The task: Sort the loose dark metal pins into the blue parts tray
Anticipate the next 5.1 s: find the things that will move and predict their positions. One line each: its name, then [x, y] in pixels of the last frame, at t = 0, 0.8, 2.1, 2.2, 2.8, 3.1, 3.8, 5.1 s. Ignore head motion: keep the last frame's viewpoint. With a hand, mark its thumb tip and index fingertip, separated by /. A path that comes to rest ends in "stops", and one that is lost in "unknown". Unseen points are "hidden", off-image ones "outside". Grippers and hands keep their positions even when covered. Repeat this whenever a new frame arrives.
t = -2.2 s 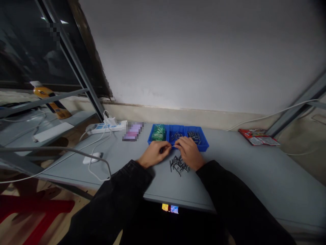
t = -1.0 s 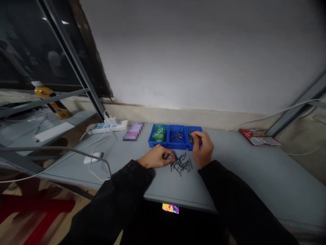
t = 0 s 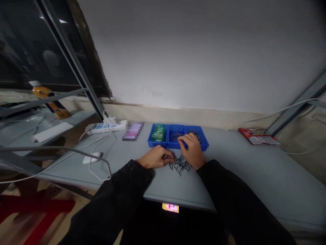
dark metal pin: [173, 160] [170, 143] [173, 147] [172, 146] [173, 146] [173, 146] [173, 147] [180, 138]
left hand: [174, 161]/[174, 162] [170, 144]/[169, 144] [171, 149]/[171, 150] [171, 148]/[171, 150] [171, 149]/[171, 150] [171, 149]/[171, 150] [171, 149]/[172, 150] [169, 146]/[169, 148]
right hand: [180, 141]/[177, 142] [176, 145]/[173, 146] [176, 145]/[175, 150] [175, 146]/[174, 148] [175, 146]/[175, 149] [175, 146]/[175, 148] [175, 146]/[174, 150] [185, 139]/[180, 140]

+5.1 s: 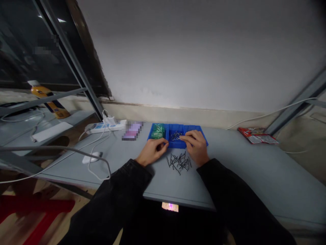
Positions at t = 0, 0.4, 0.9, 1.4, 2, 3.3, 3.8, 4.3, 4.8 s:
dark metal pin: [180, 137] [185, 132] [183, 134] [182, 134] hidden hidden hidden hidden hidden
dark metal pin: hidden hidden hidden [171, 154] [172, 149] [173, 146] [172, 147] [172, 146] [175, 144]
left hand: [169, 146]/[169, 147] [173, 157]/[172, 155] [172, 156]/[172, 154] [172, 157]/[173, 154] [172, 153]/[172, 148] [172, 148]/[172, 149] [171, 149]/[171, 150] stops
right hand: [184, 138]/[179, 139] [188, 134]/[185, 131] [184, 135]/[183, 136] [184, 136]/[182, 137] [178, 141]/[177, 143] [175, 146]/[174, 148] [175, 146]/[174, 149] [175, 146]/[173, 150] [177, 143]/[176, 146]

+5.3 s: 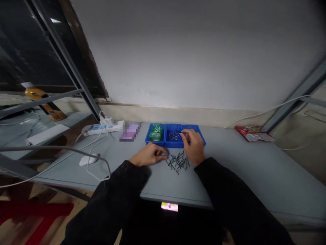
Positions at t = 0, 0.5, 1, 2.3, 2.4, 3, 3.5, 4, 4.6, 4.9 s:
dark metal pin: hidden [167, 157] [168, 146] [168, 145] [168, 145] [176, 139] [176, 140] stops
left hand: [168, 158]/[168, 156] [168, 159]/[168, 159] [167, 148]/[167, 148] [165, 150]/[167, 148] [165, 150]/[167, 149] [173, 141]/[175, 140] stops
right hand: [183, 134]/[181, 133] [178, 139]/[177, 140] [171, 148]/[170, 149] [172, 147]/[169, 147] [171, 148]/[168, 147] [179, 139]/[177, 142] [179, 140]/[177, 141] [175, 136]/[173, 136] [177, 138]/[175, 139] [176, 138]/[175, 138]

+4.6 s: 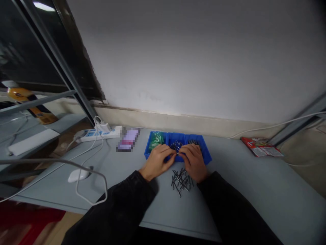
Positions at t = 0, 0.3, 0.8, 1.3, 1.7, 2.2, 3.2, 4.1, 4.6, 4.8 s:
dark metal pin: [177, 154] [178, 154] [178, 153] [178, 155] [178, 154] [178, 154] [184, 147] hidden hidden hidden
left hand: [175, 156]/[176, 155] [176, 155]/[177, 155] [176, 156]/[177, 155] [175, 156]/[177, 155] [176, 156]/[177, 155] [175, 156]/[177, 155] [174, 173]/[174, 174] [172, 153]/[173, 152] [175, 158]/[177, 157] [175, 158]/[177, 157]
right hand: [181, 153]/[179, 154] [181, 154]/[178, 153] [181, 153]/[179, 155] [180, 154]/[179, 155] [181, 153]/[179, 155] [182, 152]/[181, 154] [188, 149]/[183, 149] [181, 154]/[180, 156] [179, 156]/[177, 158] [179, 156]/[178, 158]

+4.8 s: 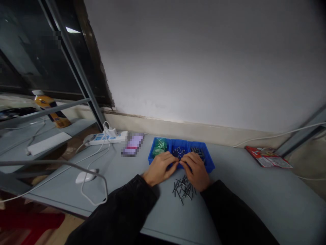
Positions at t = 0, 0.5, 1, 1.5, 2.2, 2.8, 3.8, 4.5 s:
dark metal pin: [179, 161] [180, 161] [181, 161] [189, 149] [187, 152] hidden hidden hidden
dark metal pin: hidden hidden hidden hidden [181, 176] [180, 165] [183, 163] [181, 164]
left hand: [178, 163]/[180, 163] [178, 164]/[179, 164] [178, 163]/[179, 163] [178, 181]/[181, 182] [180, 176]/[180, 178] [181, 168]/[179, 173] [182, 168]/[182, 171] [181, 166]/[181, 166]
right hand: [182, 162]/[180, 164] [182, 162]/[180, 164] [184, 160]/[182, 162] [192, 153]/[188, 149] [190, 155]/[186, 154] [185, 162]/[186, 167] [183, 161]/[187, 167] [184, 164]/[183, 167]

